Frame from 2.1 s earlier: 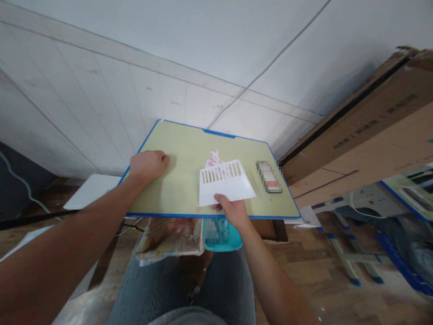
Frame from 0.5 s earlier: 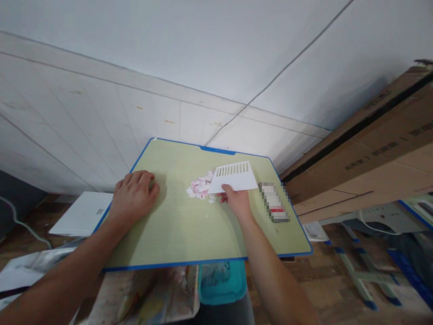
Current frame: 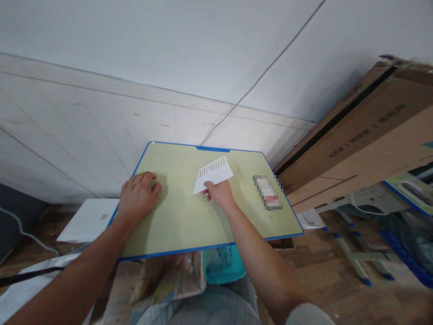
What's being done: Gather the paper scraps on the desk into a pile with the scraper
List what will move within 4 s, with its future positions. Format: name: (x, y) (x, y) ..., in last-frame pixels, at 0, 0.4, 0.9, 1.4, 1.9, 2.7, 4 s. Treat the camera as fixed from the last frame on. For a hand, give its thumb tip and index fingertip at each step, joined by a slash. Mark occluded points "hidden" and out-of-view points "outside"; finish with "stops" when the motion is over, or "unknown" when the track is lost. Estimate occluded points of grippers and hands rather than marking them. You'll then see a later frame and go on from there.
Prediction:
white slotted plastic scraper: (213, 174) (241, 187) (240, 188) (242, 191) (243, 192) (247, 196) (251, 209)
small white paper scrap: hidden hidden (214, 197) (217, 202) (218, 202) (222, 211) (224, 227)
right hand: (203, 182)/(203, 182) (228, 192)/(229, 200) (226, 193)/(227, 203) (229, 196)/(231, 207) (231, 198)/(232, 208) (235, 203)/(237, 212) (238, 218)/(242, 233)

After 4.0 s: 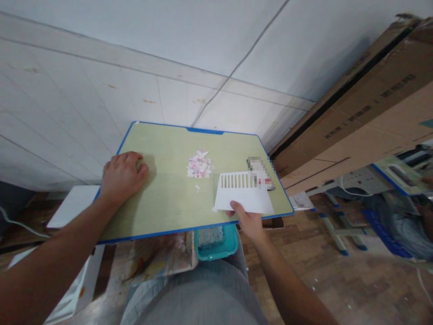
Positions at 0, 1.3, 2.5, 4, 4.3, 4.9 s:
white slotted plastic scraper: (242, 192) (237, 195) (234, 162) (240, 175) (242, 178) (238, 183)
small white paper scrap: hidden hidden (211, 173) (213, 184) (214, 186) (211, 195)
right hand: (229, 201)/(233, 215) (231, 205)/(232, 207) (222, 166)/(223, 174) (226, 177)/(229, 187) (229, 181)/(230, 191) (225, 187)/(227, 201)

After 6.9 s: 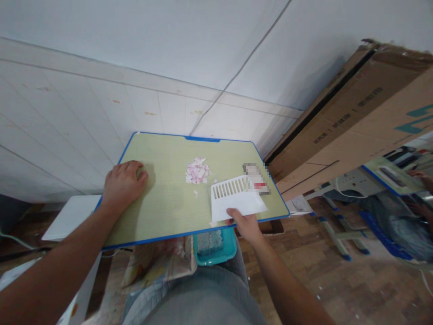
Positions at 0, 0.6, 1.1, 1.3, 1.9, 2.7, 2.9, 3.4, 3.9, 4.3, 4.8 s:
white slotted plastic scraper: (236, 199) (234, 200) (243, 178) (237, 172) (235, 178) (233, 188) (233, 189) (232, 193) (235, 198) (234, 199) (238, 198)
small white paper scrap: hidden hidden (215, 181) (214, 181) (211, 192) (209, 207) (209, 210) (212, 219) (214, 224) (217, 227) hidden
right hand: (225, 208)/(230, 214) (227, 210)/(230, 214) (230, 180)/(232, 186) (225, 175)/(228, 182) (222, 183)/(226, 192) (222, 196)/(226, 205) (223, 199)/(226, 204) (225, 202)/(226, 203) (227, 209)/(229, 211) (227, 210)/(230, 212) (231, 207)/(233, 211)

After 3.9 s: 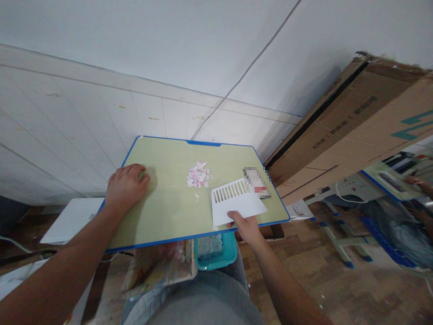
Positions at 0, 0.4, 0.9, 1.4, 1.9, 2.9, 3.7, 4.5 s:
white slotted plastic scraper: (236, 202) (235, 202) (240, 201) (241, 186) (230, 180) (220, 182) (217, 188) (231, 197)
small white paper scrap: (197, 196) (197, 196) (197, 196) (197, 196) (197, 196) (195, 198) hidden (205, 221)
left hand: (145, 174)/(144, 169) (145, 174)/(143, 169) (145, 174)/(145, 170) (148, 173)/(146, 168) (156, 161)/(155, 158) stops
right hand: (228, 212)/(230, 215) (229, 214)/(231, 215) (232, 211)/(235, 215) (227, 191)/(230, 197) (218, 184)/(221, 192) (209, 190)/(213, 202) (205, 201)/(211, 212) (222, 209)/(226, 218)

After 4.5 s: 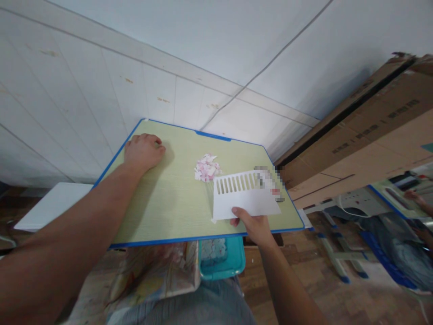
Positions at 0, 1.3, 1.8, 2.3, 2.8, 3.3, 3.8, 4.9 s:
white slotted plastic scraper: (244, 195) (241, 199) (250, 188) (244, 189) (237, 189) (222, 190) (236, 191) (221, 200)
small white paper scrap: (213, 220) (222, 236) hidden hidden hidden hidden hidden hidden
left hand: (161, 146)/(160, 144) (163, 146)/(161, 144) (161, 161)/(160, 155) (160, 162)/(160, 158) (161, 161)/(160, 157) (161, 161)/(160, 158) (172, 148)/(174, 143) (173, 152)/(173, 147)
right hand: (232, 208)/(236, 219) (236, 212)/(240, 211) (239, 197)/(241, 195) (233, 200)/(235, 201) (225, 202)/(228, 207) (212, 206)/(214, 207) (222, 205)/(227, 215) (205, 217)/(213, 226)

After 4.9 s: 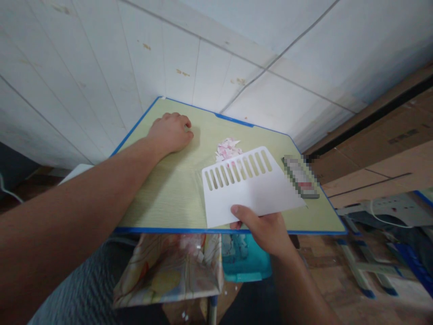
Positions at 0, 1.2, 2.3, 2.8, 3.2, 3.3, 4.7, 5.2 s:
white slotted plastic scraper: (248, 187) (268, 128) (259, 142) (260, 139) (259, 142) stops
pile of pink and white paper scraps: (229, 152) (225, 152) (222, 156) stops
right hand: (229, 205)/(237, 216) (251, 143)/(254, 153) (243, 158)/(248, 167) (243, 155)/(246, 166) (243, 158)/(248, 167) (242, 159)/(248, 169) (240, 162)/(245, 174) (240, 161)/(246, 172)

